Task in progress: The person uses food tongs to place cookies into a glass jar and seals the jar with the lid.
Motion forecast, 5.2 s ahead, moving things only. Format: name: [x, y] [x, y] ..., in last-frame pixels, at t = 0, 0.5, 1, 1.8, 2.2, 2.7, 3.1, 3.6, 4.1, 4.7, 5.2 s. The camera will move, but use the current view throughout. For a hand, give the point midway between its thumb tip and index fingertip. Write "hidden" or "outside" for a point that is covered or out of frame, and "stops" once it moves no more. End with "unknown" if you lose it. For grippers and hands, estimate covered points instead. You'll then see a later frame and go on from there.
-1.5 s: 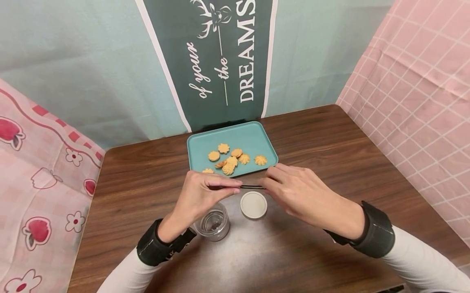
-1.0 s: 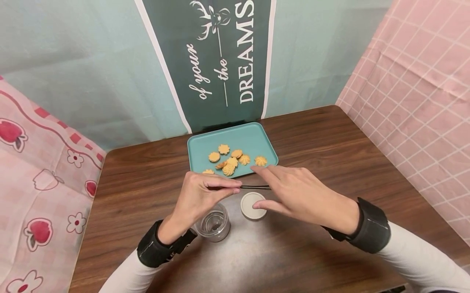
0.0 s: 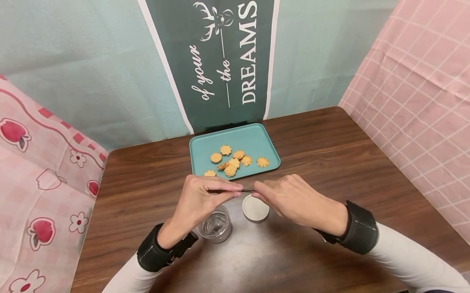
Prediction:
metal food tongs: [248, 191] [257, 183] [267, 169] [281, 158] [284, 153] [287, 151] [287, 152] [285, 154] [283, 160] [280, 161] [279, 162]
clear glass jar: [215, 225] [215, 225] [215, 225] [215, 225] [211, 220] [211, 220] [211, 220] [211, 218] [210, 213] [209, 207] [208, 205]
left hand: [245, 193] [221, 180] [199, 207] [215, 224] [220, 223] [220, 225] [220, 226] [220, 224] [219, 219] [218, 212] [218, 209]
right hand: [265, 199] [274, 191] [283, 178] [294, 168] [297, 163] [299, 159] [298, 159] [297, 162] [294, 167] [293, 169] [289, 169]

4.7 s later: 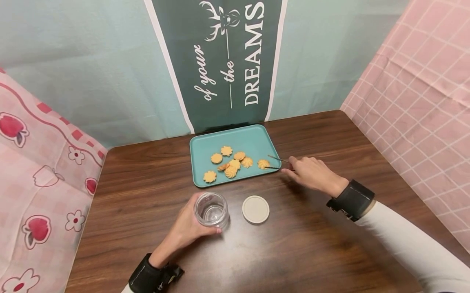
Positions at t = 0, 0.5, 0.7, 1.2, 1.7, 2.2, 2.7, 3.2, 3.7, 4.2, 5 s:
metal food tongs: [282, 164] [281, 165] [280, 165] [279, 166] [279, 165] [279, 165] [279, 163] [278, 161] [276, 160] [273, 160] [262, 164]
star-shaped swirl cookie: [264, 164] [264, 164] [264, 164] [264, 164] [263, 164] [263, 163] [264, 161] [262, 159] [259, 158] [254, 157] [243, 162]
right hand: [295, 173] [291, 172] [290, 172] [289, 172] [288, 172] [288, 172] [289, 171] [288, 169] [286, 168] [282, 167] [273, 170]

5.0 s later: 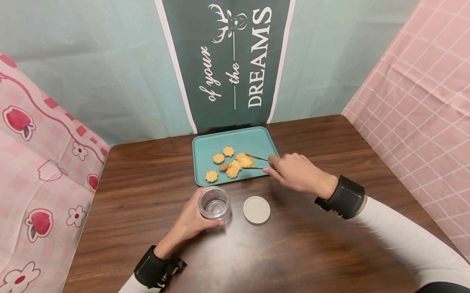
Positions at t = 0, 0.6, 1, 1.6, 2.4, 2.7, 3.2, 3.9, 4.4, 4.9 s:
metal food tongs: [265, 164] [252, 175] [242, 188] [237, 198] [243, 181] [247, 175] [249, 169] [243, 165] [240, 168] [239, 169]
star-shaped swirl cookie: [246, 162] [232, 172] [221, 189] [216, 198] [215, 209] stops
right hand: [276, 171] [265, 182] [255, 196] [251, 204] [257, 190] [259, 182] [260, 176] [254, 171] [249, 171] [248, 172]

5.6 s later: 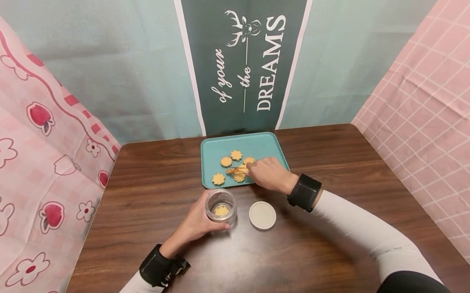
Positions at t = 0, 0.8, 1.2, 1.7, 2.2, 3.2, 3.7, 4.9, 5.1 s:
metal food tongs: [247, 171] [246, 169] [248, 168] [253, 167] [257, 168] [253, 173] [246, 193] [245, 191] [247, 188]
browned cookie: [231, 171] [231, 170] [233, 168] [238, 166] [240, 167] [234, 172] [223, 195] [221, 210] [221, 210]
right hand: [255, 175] [256, 173] [258, 172] [264, 170] [268, 172] [269, 179] [262, 197] stops

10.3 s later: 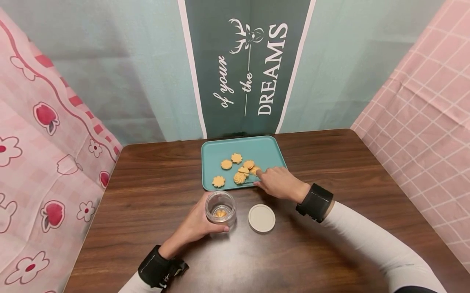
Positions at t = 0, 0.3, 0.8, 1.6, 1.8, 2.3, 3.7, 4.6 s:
metal food tongs: [253, 178] [253, 177] [254, 172] [253, 172] [253, 172] [251, 174] [244, 190] [242, 195]
round swirl cookie: [239, 178] [239, 176] [239, 171] [237, 170] [236, 171] [233, 171] [222, 189] [221, 196]
right hand: [264, 183] [264, 182] [266, 179] [266, 178] [265, 179] [264, 179] [258, 199] [257, 203]

